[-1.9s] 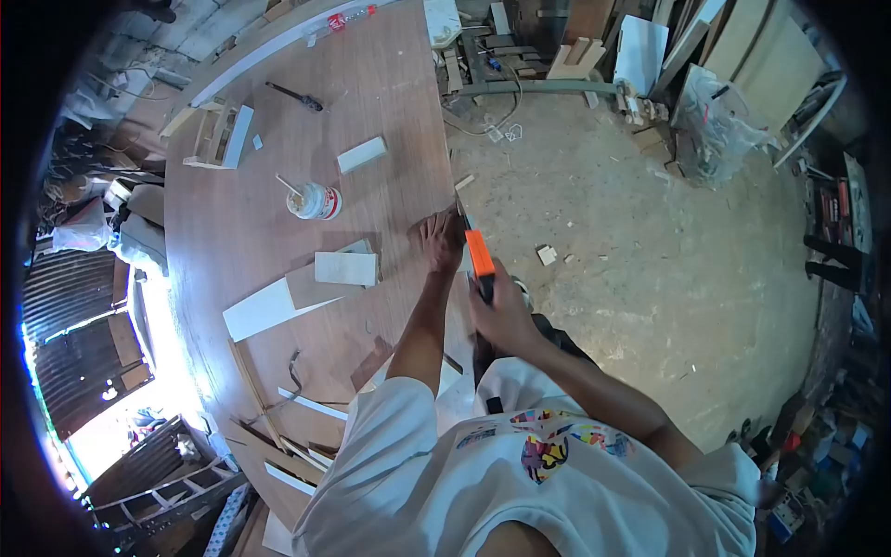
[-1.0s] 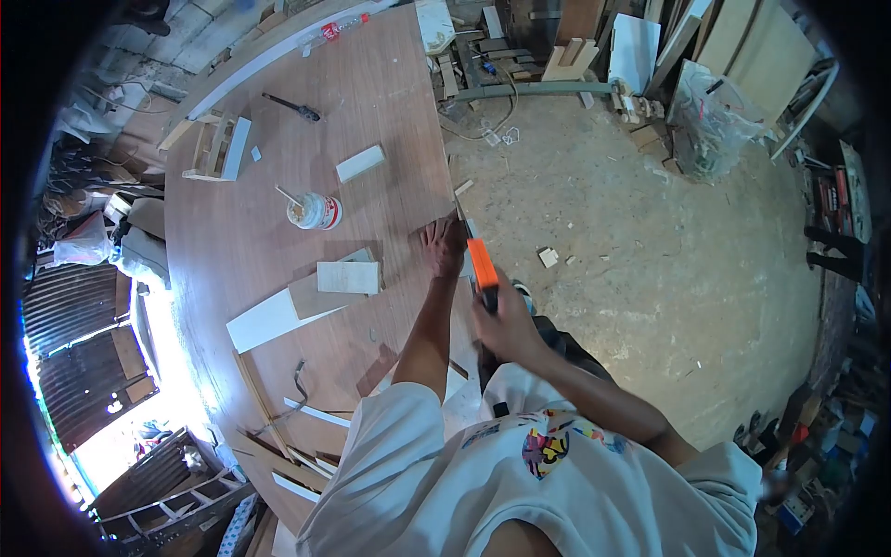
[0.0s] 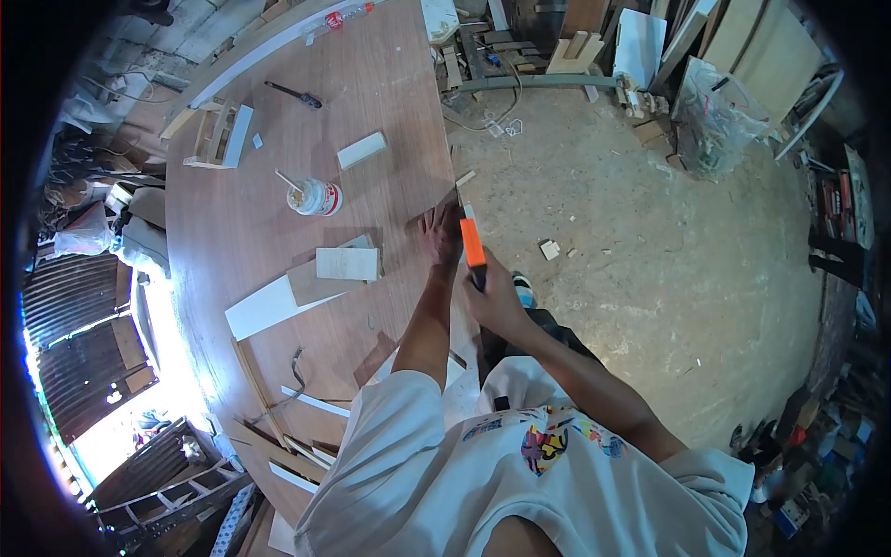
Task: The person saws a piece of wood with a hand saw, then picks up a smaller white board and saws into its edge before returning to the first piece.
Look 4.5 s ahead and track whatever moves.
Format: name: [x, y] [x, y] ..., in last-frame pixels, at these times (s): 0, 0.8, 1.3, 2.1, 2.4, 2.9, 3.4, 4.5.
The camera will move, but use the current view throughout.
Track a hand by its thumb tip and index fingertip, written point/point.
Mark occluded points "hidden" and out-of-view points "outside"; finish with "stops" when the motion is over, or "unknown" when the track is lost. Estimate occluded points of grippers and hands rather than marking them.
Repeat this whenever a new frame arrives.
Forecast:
hand saw with orange and black handle: [469, 230] [489, 261] [481, 255] [474, 234] [476, 227] [477, 228] [475, 246] [513, 293]
right hand: [464, 279]/[467, 265] [480, 319]/[486, 310] [477, 318]/[481, 304] [471, 286]/[475, 273] [472, 278]/[477, 265] [474, 280]/[478, 267] [472, 305]/[473, 276] [500, 379]/[513, 349]

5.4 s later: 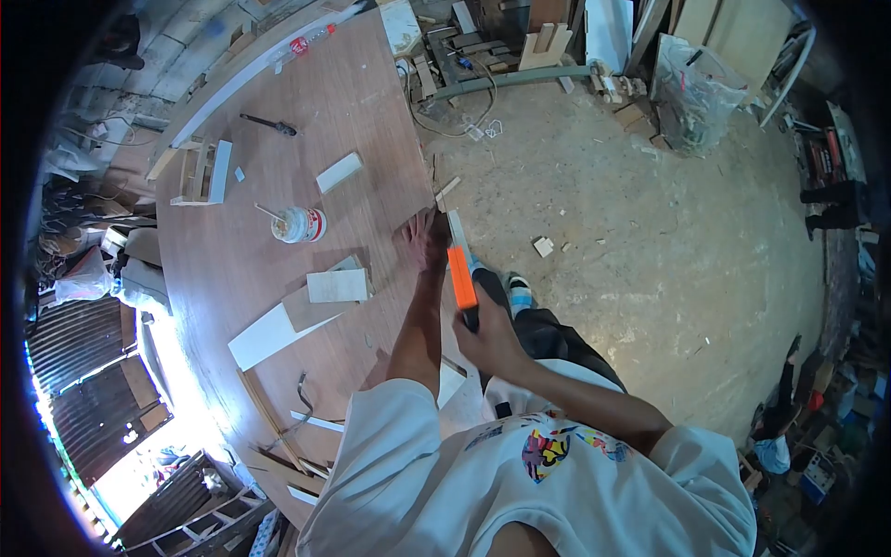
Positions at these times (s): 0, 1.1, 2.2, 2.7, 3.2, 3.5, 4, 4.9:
hand saw with orange and black handle: [457, 256] [474, 302] [477, 292] [475, 244] [462, 218] [454, 217] [487, 255] [455, 244]
small white board with a saw cut: [455, 234] [452, 236] [453, 237] [457, 248] [459, 246] [464, 256] [463, 251] [448, 225]
right hand: [459, 315]/[459, 296] [480, 382]/[475, 348] [483, 365]/[482, 349] [477, 304]/[482, 292] [428, 165]/[432, 172] [428, 192]/[435, 197] [487, 305]/[492, 292] [457, 309]/[460, 295]

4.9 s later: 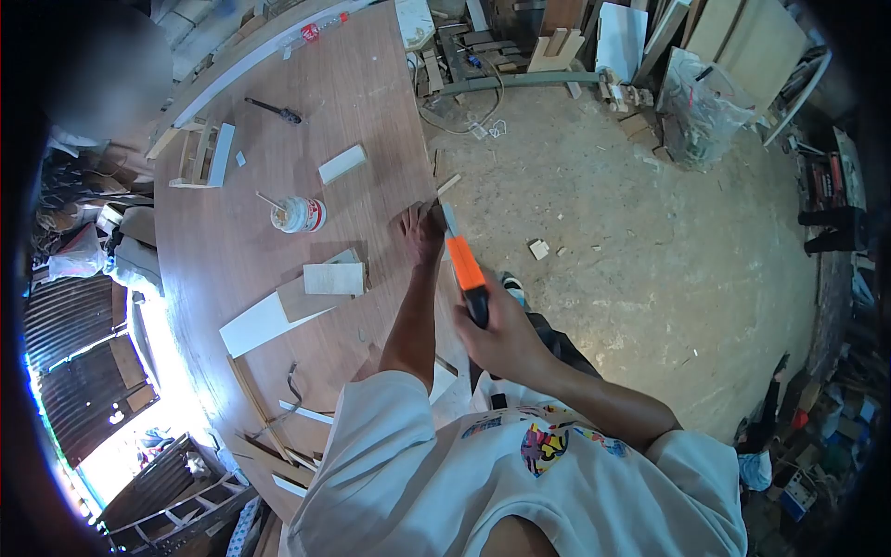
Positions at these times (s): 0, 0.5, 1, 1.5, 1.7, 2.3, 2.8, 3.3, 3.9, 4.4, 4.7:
hand saw with orange and black handle: [459, 248] [454, 248] [461, 254] [468, 255] [464, 240] [449, 216] [449, 217] [451, 221] [446, 212] [440, 211] [458, 246]
small white board with a saw cut: [448, 224] [452, 226] [454, 233] [452, 239] [450, 245] hidden hidden hidden hidden hidden [451, 240]
right hand: [457, 313]/[461, 299] [455, 303]/[460, 294] [462, 306]/[465, 291] [469, 316]/[470, 286] [464, 290]/[468, 277] [451, 258]/[453, 249] [452, 258]/[455, 248] [454, 257]/[455, 245] [446, 250]/[449, 239] [439, 248]/[442, 237] [460, 291]/[461, 278]

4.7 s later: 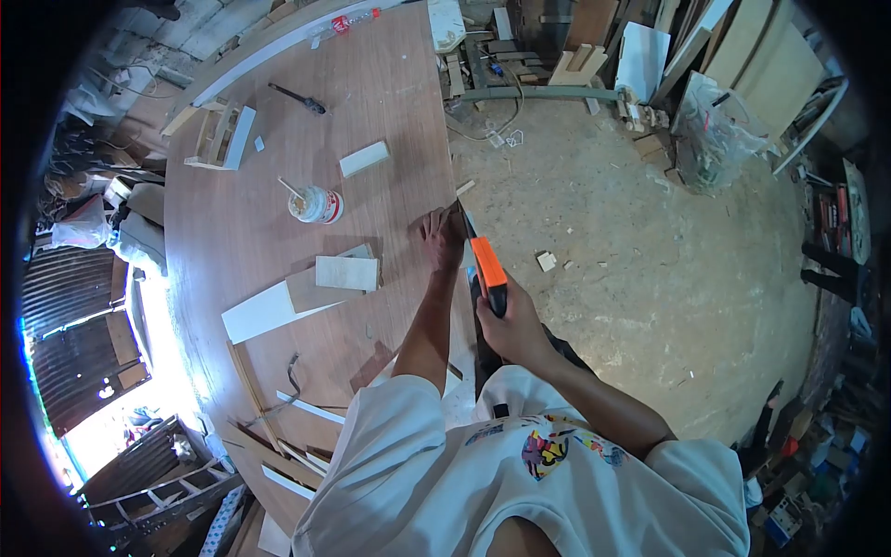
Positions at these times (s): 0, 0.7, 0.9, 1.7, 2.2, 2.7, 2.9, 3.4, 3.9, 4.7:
hand saw with orange and black handle: [482, 249] [463, 211] [480, 244] [465, 212] [467, 215] [471, 218] [477, 236] [475, 219] [488, 276] [485, 270]
right hand: [481, 294]/[482, 281] [458, 242]/[462, 230] [478, 291]/[483, 285] [463, 246]/[467, 238] [462, 253]/[467, 243] [468, 257]/[473, 242] [473, 285]/[478, 263] [472, 253]/[478, 247] [485, 342]/[487, 313] [484, 328]/[488, 309]

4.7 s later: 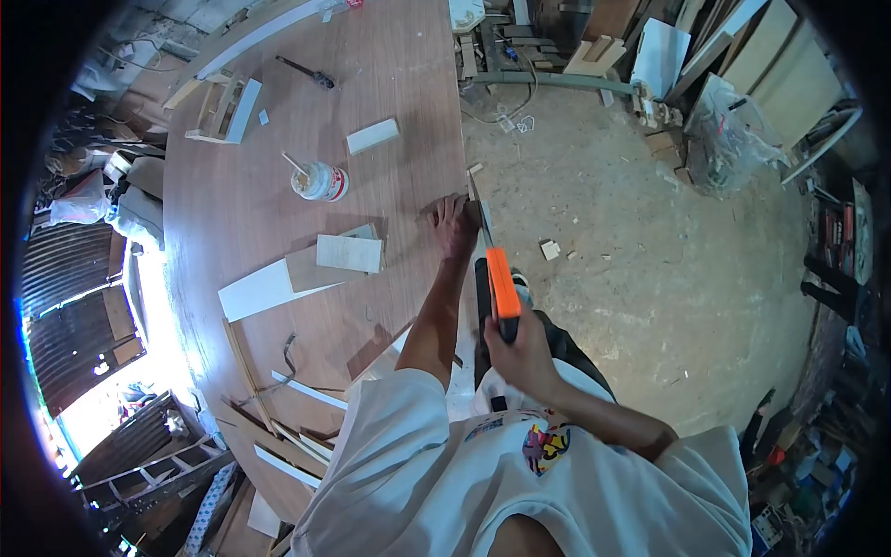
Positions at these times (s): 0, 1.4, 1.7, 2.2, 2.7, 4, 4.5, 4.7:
hand saw with orange and black handle: [497, 260] [485, 219] [500, 210] [495, 197] [482, 202] [486, 188] [486, 192] [479, 185]
right hand: [492, 320]/[497, 301] [482, 273]/[486, 252] [487, 250]/[492, 240] [484, 218]/[487, 213] [478, 243]/[483, 234] [473, 191]/[474, 192] [479, 204]/[481, 200] [470, 196]/[471, 194]

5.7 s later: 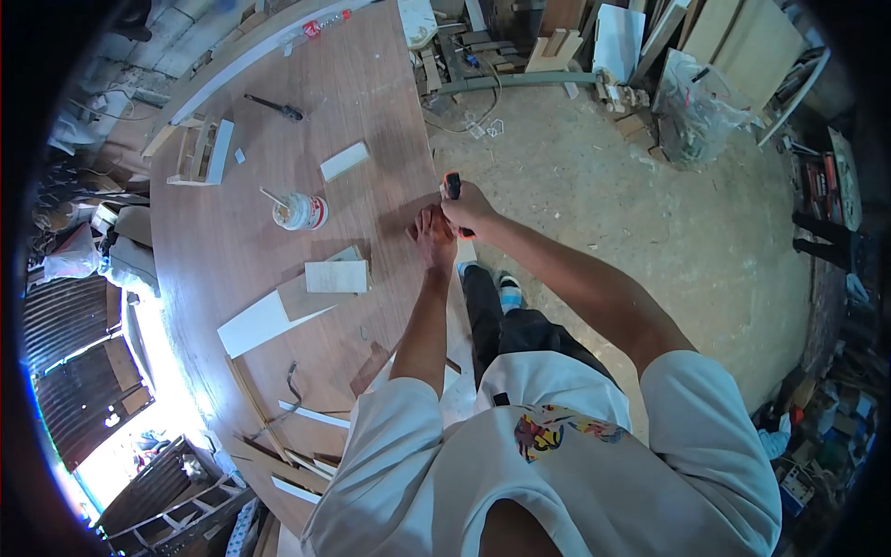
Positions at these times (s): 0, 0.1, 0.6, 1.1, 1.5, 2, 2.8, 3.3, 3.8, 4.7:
hand saw with orange and black handle: [451, 191] [452, 192] [463, 205] [467, 218] [470, 195] [467, 165] [470, 279] [561, 239] [593, 236] [588, 260]
small white board with a saw cut: [464, 248] [464, 250] [462, 247] [461, 245] [459, 243] [464, 241] [457, 239] [449, 242] [440, 233] [492, 304]
left hand: [450, 223]/[439, 208] [450, 222]/[441, 207] [449, 219]/[445, 209] [448, 221]/[444, 210] [445, 215]/[444, 210] [447, 218]/[448, 211] [440, 224]/[437, 212] [439, 224]/[432, 210] [462, 248]/[422, 233] [463, 336]/[507, 277]
right hand: [447, 205]/[447, 200] [447, 206]/[447, 203] [461, 228]/[463, 225] [465, 266]/[469, 267] [459, 209]/[467, 196] [456, 183]/[460, 181] [468, 332]/[473, 328] [545, 306]/[548, 310] [583, 292]/[587, 298] [583, 347]/[599, 357]

